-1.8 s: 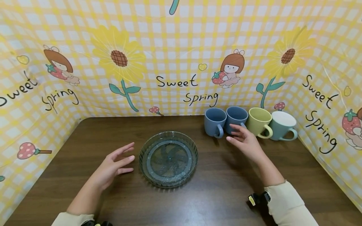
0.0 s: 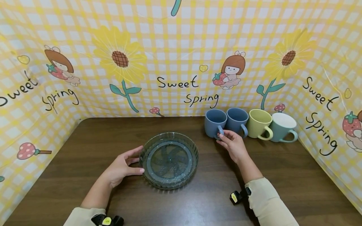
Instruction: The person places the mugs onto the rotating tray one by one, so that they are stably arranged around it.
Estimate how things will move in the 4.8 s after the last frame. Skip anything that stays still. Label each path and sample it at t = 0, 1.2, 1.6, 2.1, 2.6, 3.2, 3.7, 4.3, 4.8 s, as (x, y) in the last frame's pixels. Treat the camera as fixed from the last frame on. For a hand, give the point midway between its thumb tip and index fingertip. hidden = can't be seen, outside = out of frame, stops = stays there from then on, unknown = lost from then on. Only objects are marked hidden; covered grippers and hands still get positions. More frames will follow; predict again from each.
blue mug: (215, 124) (213, 127) (212, 127) (208, 127) (204, 127) (198, 127) (191, 128) (183, 129) (179, 132)
right hand: (213, 133) (210, 137) (209, 138) (207, 138) (204, 139) (199, 139) (193, 140) (185, 139) (182, 142)

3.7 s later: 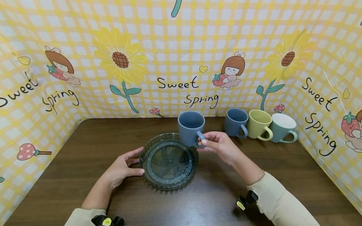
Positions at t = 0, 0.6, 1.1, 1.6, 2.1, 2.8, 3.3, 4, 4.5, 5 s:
blue mug: (191, 129) (184, 128) (183, 131) (178, 134) (180, 136) (180, 137) (178, 137) (171, 138) stops
right hand: (193, 140) (185, 140) (182, 143) (179, 145) (181, 146) (184, 144) (184, 143) (188, 142) (192, 141) (198, 142)

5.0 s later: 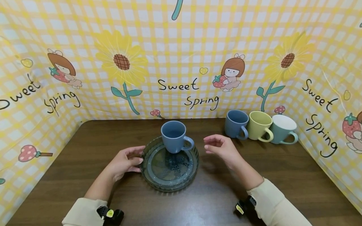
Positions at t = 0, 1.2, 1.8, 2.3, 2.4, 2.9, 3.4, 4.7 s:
left hand: (139, 152) (138, 155) (139, 158) (140, 160) (140, 160) (139, 157) (137, 154) (140, 158)
right hand: (198, 143) (209, 143) (214, 142) (220, 141) (221, 140) (230, 138) (235, 137) (237, 131)

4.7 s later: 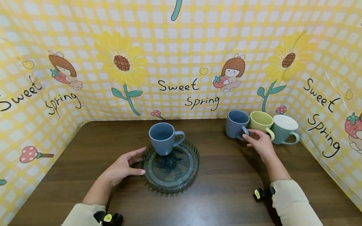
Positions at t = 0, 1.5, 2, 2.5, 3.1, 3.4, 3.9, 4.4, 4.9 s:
blue mug: (238, 124) (235, 128) (230, 129) (226, 131) (221, 133) (218, 134) (213, 135) (207, 137) (199, 137)
right hand: (238, 132) (231, 139) (229, 142) (226, 145) (223, 147) (221, 149) (218, 150) (212, 151) (206, 152)

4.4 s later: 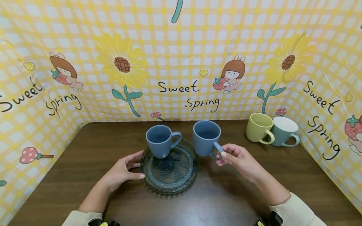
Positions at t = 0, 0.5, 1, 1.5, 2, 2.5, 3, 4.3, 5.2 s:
blue mug: (206, 138) (198, 139) (192, 139) (187, 140) (184, 142) (183, 143) (182, 143) (181, 143) (176, 140)
left hand: (139, 162) (139, 162) (139, 158) stops
right hand: (212, 153) (205, 154) (200, 153) (194, 152) (192, 153) (191, 152) (191, 150) (195, 148) (206, 146)

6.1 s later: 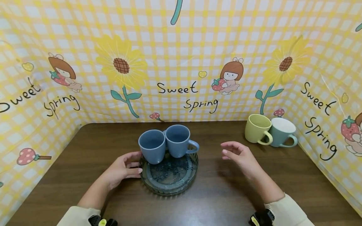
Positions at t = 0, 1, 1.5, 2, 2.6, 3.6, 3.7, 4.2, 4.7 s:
right hand: (216, 148) (234, 146) (242, 145) (249, 144) (258, 141) (261, 138) (261, 138) (260, 135) (259, 136)

